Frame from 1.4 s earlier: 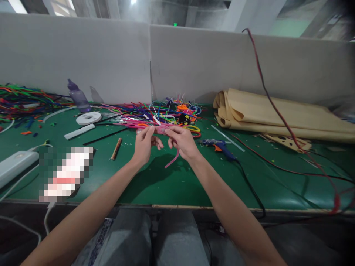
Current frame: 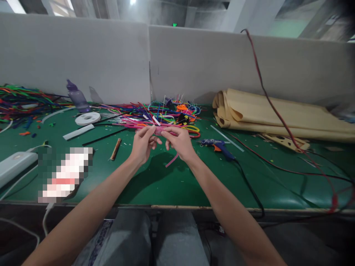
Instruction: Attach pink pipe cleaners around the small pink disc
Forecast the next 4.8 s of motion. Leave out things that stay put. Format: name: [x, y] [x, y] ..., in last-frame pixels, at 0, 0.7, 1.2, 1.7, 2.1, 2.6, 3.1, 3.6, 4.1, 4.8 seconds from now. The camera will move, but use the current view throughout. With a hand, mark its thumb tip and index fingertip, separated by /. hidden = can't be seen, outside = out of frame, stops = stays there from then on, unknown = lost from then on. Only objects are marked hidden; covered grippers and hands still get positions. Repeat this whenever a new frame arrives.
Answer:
left hand: [158, 127]/[157, 131] [159, 129]/[159, 132] [156, 128]/[152, 131] [152, 125]/[149, 129] [153, 125]/[149, 129] [155, 127]/[155, 125] [159, 130]/[157, 131] [158, 128]/[156, 132] [161, 131]/[161, 132] [161, 132]/[158, 133]
right hand: [161, 131]/[161, 134] [168, 131]/[167, 135] [165, 136]/[161, 137] [157, 136]/[154, 132] [155, 135]/[152, 135] [161, 128]/[159, 131] [158, 133]/[159, 140] [158, 134]/[163, 146] [161, 129]/[162, 130] [163, 130]/[165, 133]

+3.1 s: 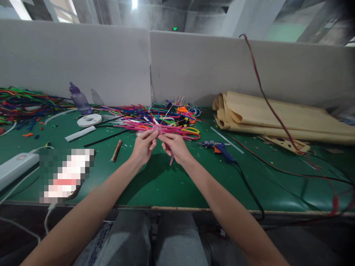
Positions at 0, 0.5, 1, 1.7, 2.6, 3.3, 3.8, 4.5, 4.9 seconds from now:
left hand: [159, 132]/[157, 133] [158, 130]/[156, 134] [162, 133]/[161, 134] [161, 134]/[158, 135] [164, 134]/[161, 134] [165, 137]/[163, 136] [163, 134]/[161, 134] [159, 131]/[157, 131] [163, 134]/[162, 133]
right hand: [158, 135]/[160, 142] [158, 136]/[163, 147] [162, 131]/[162, 132] [164, 132]/[165, 134] [167, 133]/[161, 131] [164, 136]/[163, 134] [169, 130]/[166, 130] [168, 129]/[166, 131] [167, 131]/[165, 133]

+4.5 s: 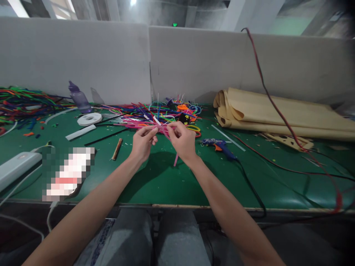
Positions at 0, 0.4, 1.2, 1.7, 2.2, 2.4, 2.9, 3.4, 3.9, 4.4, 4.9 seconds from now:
small pink disc with wire spokes and pink pipe cleaner: [162, 129] [163, 130] [160, 129] [159, 129] [155, 128] [154, 128] [164, 125] [161, 130] stops
left hand: [159, 129]/[157, 129] [163, 132]/[162, 131] [158, 128]/[155, 128] [157, 128]/[154, 129] [154, 127]/[151, 127] [153, 126]/[149, 129] [151, 125]/[150, 128] [158, 127]/[159, 129] stops
right hand: [168, 127]/[166, 128] [167, 129]/[165, 131] [164, 131]/[163, 131] [164, 132]/[165, 137] [160, 133]/[157, 134] [159, 134]/[156, 137] [168, 129]/[166, 134] [168, 133]/[167, 138] stops

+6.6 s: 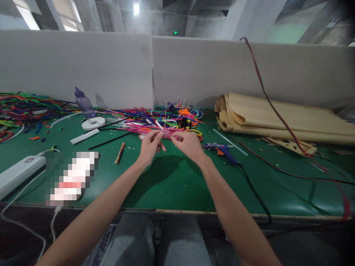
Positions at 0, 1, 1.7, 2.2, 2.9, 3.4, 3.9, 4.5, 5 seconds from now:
right hand: [174, 138]/[171, 140] [171, 136]/[168, 138] [170, 136]/[167, 138] [170, 136]/[167, 138] [168, 136]/[166, 141] [168, 137]/[164, 144] [168, 135]/[170, 143] stops

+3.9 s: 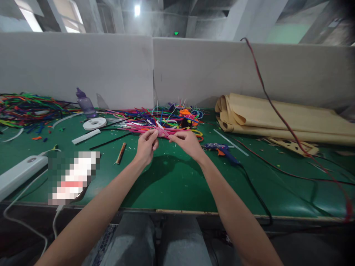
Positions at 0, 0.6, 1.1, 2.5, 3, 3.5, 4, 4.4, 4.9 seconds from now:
left hand: [159, 130]/[159, 134] [159, 131]/[159, 133] [159, 131]/[159, 134] [155, 131]/[156, 134] [158, 133]/[158, 135] [156, 131]/[153, 136] [156, 130]/[155, 130] [153, 130]/[151, 132] [154, 129]/[151, 133]
right hand: [168, 136]/[170, 143] [169, 135]/[170, 143] [169, 135]/[170, 143] [169, 136]/[171, 142] [181, 129]/[181, 133] [175, 136]/[177, 140] [168, 143]/[169, 148] [162, 147]/[163, 151] [166, 142]/[168, 147]

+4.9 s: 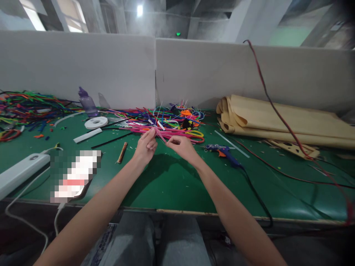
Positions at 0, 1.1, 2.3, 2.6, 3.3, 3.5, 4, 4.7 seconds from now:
small pink disc with wire spokes and pink pipe cleaner: [156, 131] [168, 134] [168, 135] [168, 135] [169, 136] [168, 136] [168, 137] [170, 134]
left hand: [156, 129]/[153, 133] [164, 134]/[164, 132] [166, 136]/[166, 137] [168, 137]/[167, 137] [167, 137]/[164, 138] [167, 138]/[164, 139] [167, 137]/[165, 138] [166, 135]/[164, 136]
right hand: [167, 142]/[169, 147] [173, 135]/[174, 138] [170, 139]/[170, 138] [170, 136]/[171, 137] [171, 137]/[172, 139] [170, 138]/[172, 141] [171, 138]/[171, 141] [174, 135]/[175, 138]

